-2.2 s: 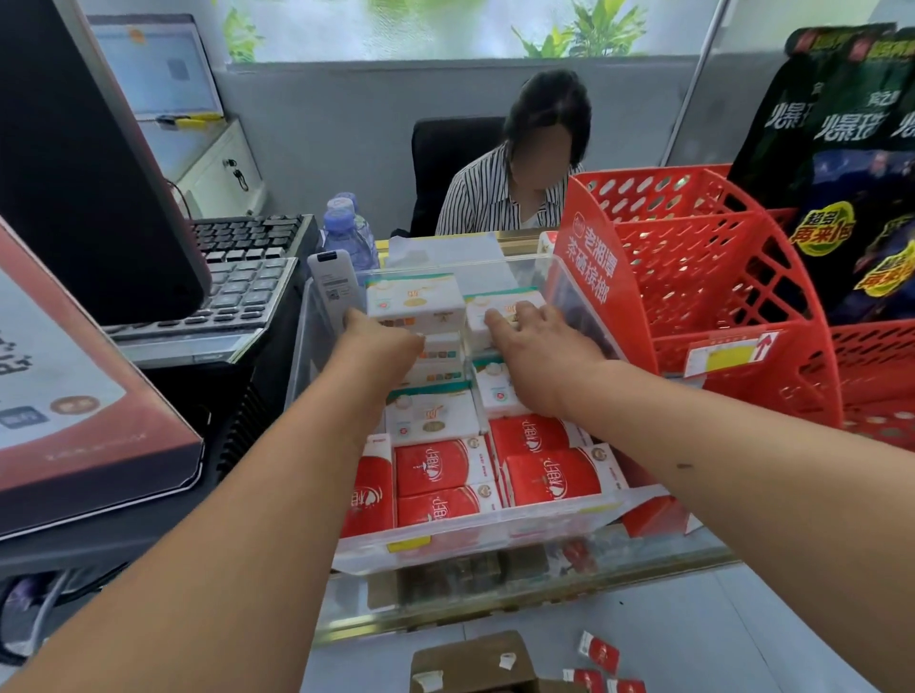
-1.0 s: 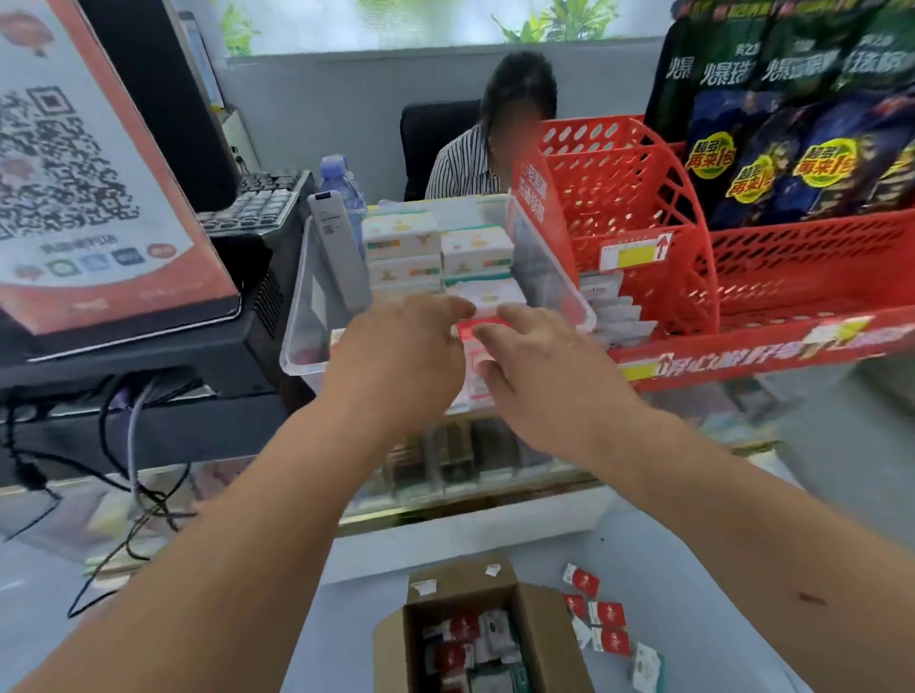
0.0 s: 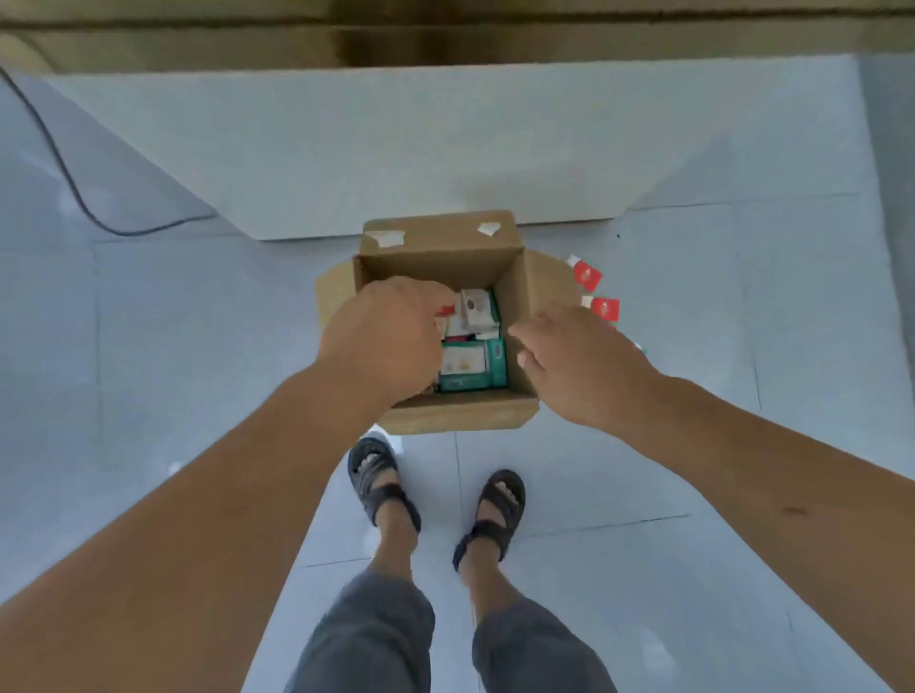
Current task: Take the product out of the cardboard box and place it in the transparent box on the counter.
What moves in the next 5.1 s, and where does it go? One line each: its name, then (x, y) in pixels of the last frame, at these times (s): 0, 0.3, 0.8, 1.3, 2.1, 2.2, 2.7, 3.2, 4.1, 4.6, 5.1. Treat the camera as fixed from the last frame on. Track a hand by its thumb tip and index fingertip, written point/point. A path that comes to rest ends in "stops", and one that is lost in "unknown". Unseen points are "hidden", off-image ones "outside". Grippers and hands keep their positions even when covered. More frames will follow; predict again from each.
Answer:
white and teal tissue pack: (478, 309) (478, 309) (471, 298) (447, 299) hidden hidden hidden hidden hidden hidden hidden
left hand: (428, 317)/(453, 305) (413, 356)/(432, 330) (442, 354)/(446, 326) (425, 308)/(426, 268) unknown
right hand: (529, 351)/(521, 343) (488, 361)/(481, 344) (458, 332)/(463, 291) (451, 330)/(455, 270) unknown

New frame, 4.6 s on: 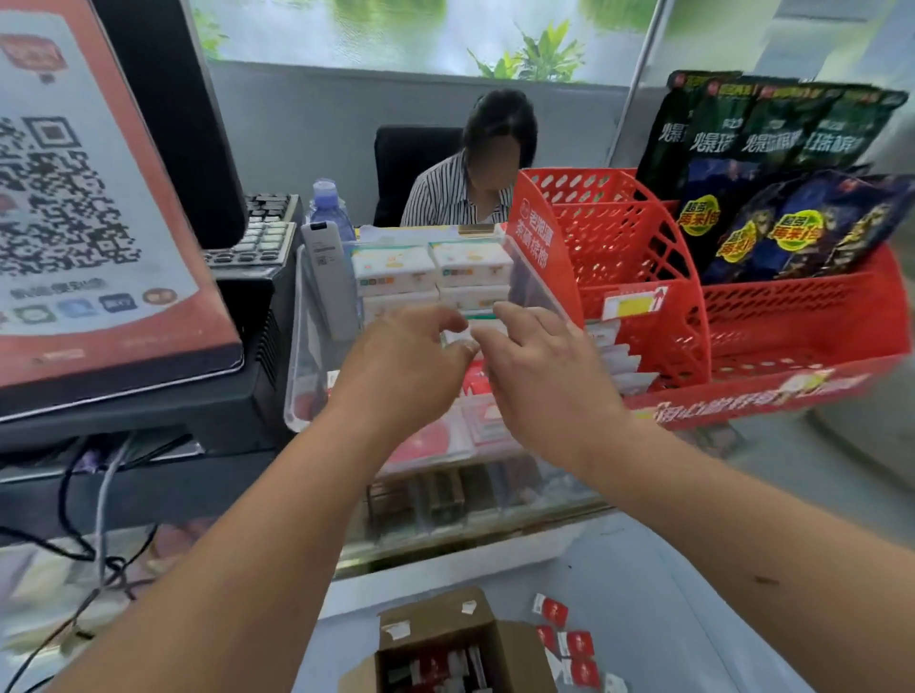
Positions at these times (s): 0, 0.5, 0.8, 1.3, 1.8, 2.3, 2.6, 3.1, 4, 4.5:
white and teal tissue pack: hidden outside outside outside outside outside outside (471, 685) (474, 422) (413, 339)
left hand: (476, 334)/(472, 315) (486, 606)/(487, 583) (427, 689)/(437, 666) outside outside outside outside (443, 659)/(439, 622) (443, 347)/(461, 351) (391, 283)/(409, 276)
right hand: (507, 376)/(488, 337) (522, 637)/(498, 597) outside/(500, 671) outside outside outside outside/(470, 662) (491, 671)/(489, 641) (473, 453)/(456, 360) (418, 364)/(399, 309)

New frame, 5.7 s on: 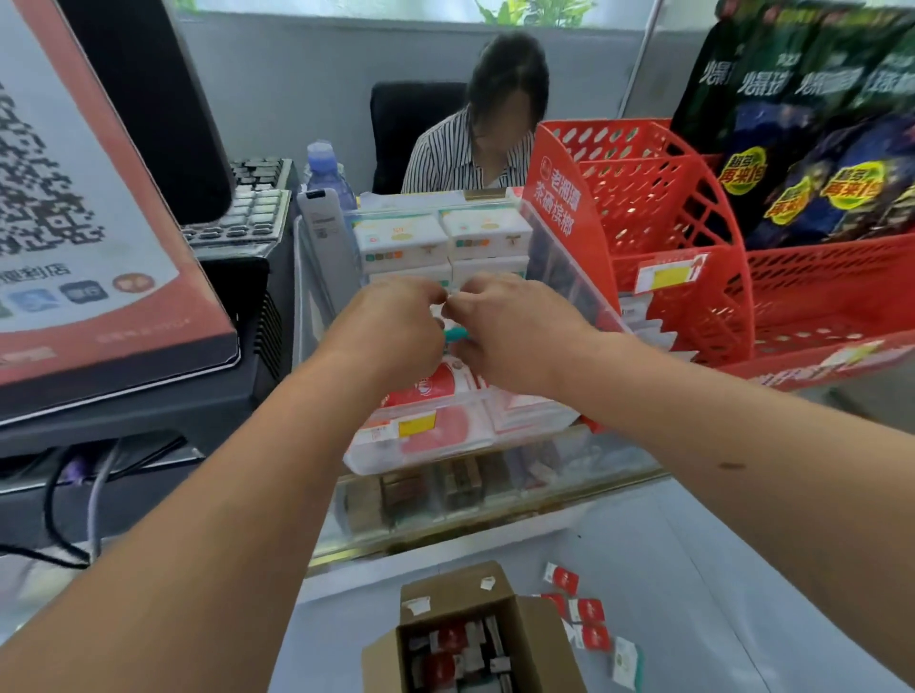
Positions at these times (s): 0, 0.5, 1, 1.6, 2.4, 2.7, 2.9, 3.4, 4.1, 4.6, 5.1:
white and teal tissue pack: outside outside outside outside outside outside outside (482, 672) (544, 663) (514, 497) (507, 295)
left hand: (426, 319)/(454, 294) (514, 469)/(500, 410) (490, 625)/(483, 580) (452, 689)/(454, 664) outside/(452, 671) outside/(463, 679) (467, 673)/(470, 669) (463, 678)/(473, 620) (525, 618)/(527, 552) (504, 382)/(547, 386) (493, 282)/(486, 275)
right hand: (448, 336)/(441, 302) (558, 476)/(541, 431) (525, 615)/(517, 582) outside/(488, 684) outside outside outside/(476, 682) (474, 679)/(489, 603) (545, 616)/(565, 510) (534, 497)/(529, 386) (533, 306)/(510, 287)

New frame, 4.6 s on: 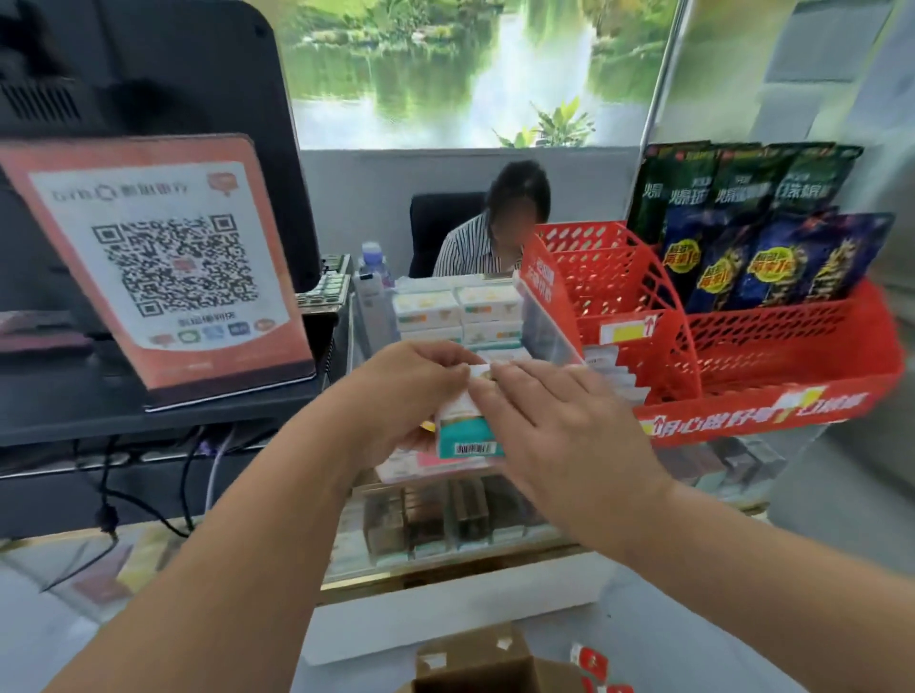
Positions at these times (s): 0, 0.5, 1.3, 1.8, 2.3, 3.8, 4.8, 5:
white and teal tissue pack: (467, 421) (481, 351) (491, 341) (497, 337) stops
red and white tissue pack: hidden hidden hidden hidden hidden outside (509, 459) (514, 370)
left hand: (471, 372)/(497, 376) (475, 324)/(473, 322) (469, 332)/(471, 325) (493, 469)/(498, 465) (467, 692)/(473, 677) outside (492, 436)/(499, 416) (442, 384)/(446, 378)
right hand: (497, 457)/(489, 379) (517, 351)/(500, 337) (507, 356)/(507, 348) (533, 476)/(526, 458) outside outside (513, 466)/(502, 429) (515, 370)/(513, 358)

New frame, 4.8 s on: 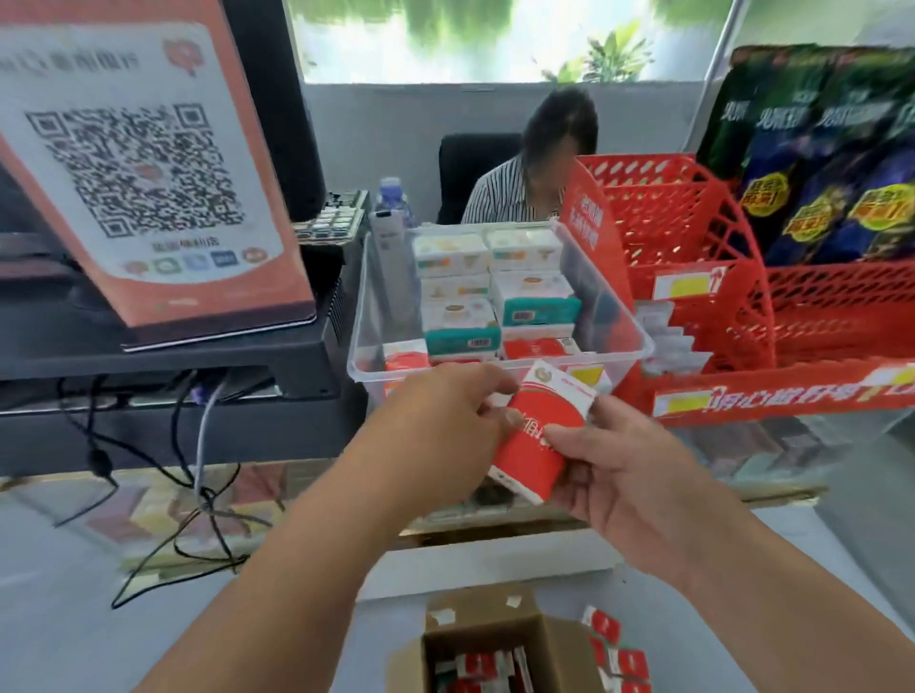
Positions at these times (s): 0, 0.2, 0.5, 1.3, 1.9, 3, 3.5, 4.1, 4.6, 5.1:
red and white tissue pack: (540, 430) (555, 320) (445, 327) (412, 358) (403, 349) stops
red and white tissue pack: hidden hidden hidden outside outside outside outside outside (497, 669) (556, 597)
left hand: (522, 401)/(531, 377) (462, 336)/(468, 329) (414, 282)/(423, 279) (424, 302)/(434, 287) (517, 490)/(529, 480) outside/(467, 668) unknown
right hand: (546, 439)/(534, 393) (554, 323)/(551, 309) (439, 324)/(451, 323) (422, 332)/(436, 342) (541, 457)/(532, 453) outside outside outside (509, 636)/(503, 610) (562, 488)/(533, 500)

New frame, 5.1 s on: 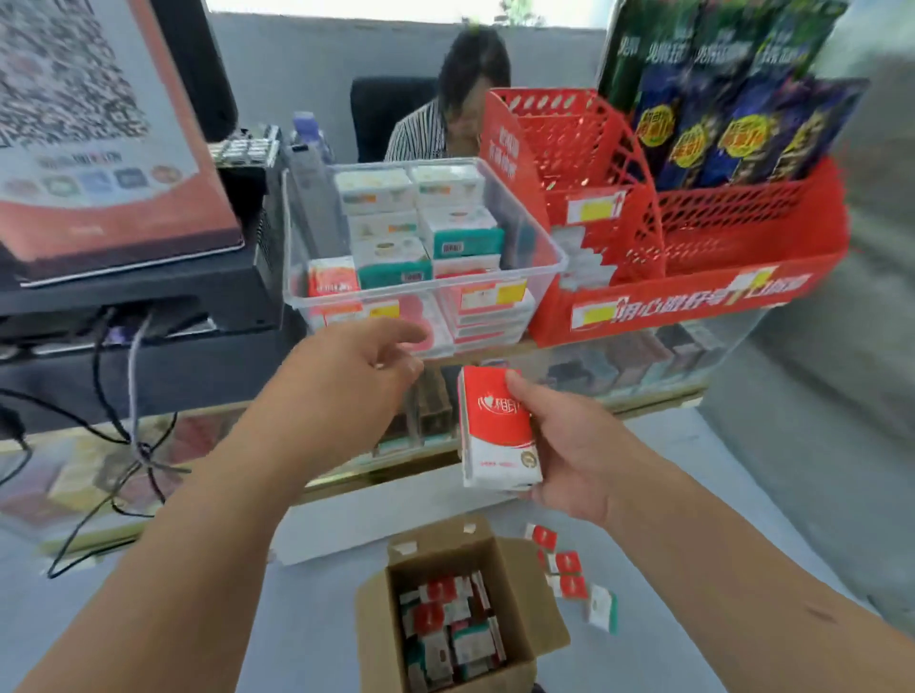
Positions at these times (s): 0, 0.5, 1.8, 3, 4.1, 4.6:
red and white tissue pack: (497, 426) (523, 246) (381, 253) hidden hidden hidden
left hand: (419, 350)/(439, 328) (462, 268)/(461, 250) (382, 197)/(379, 188) (451, 455)/(450, 436) (432, 598)/(441, 592) (435, 601)/(441, 595)
right hand: (498, 379)/(475, 395) (481, 279)/(469, 262) (406, 294)/(386, 283) (472, 473)/(464, 457) unknown

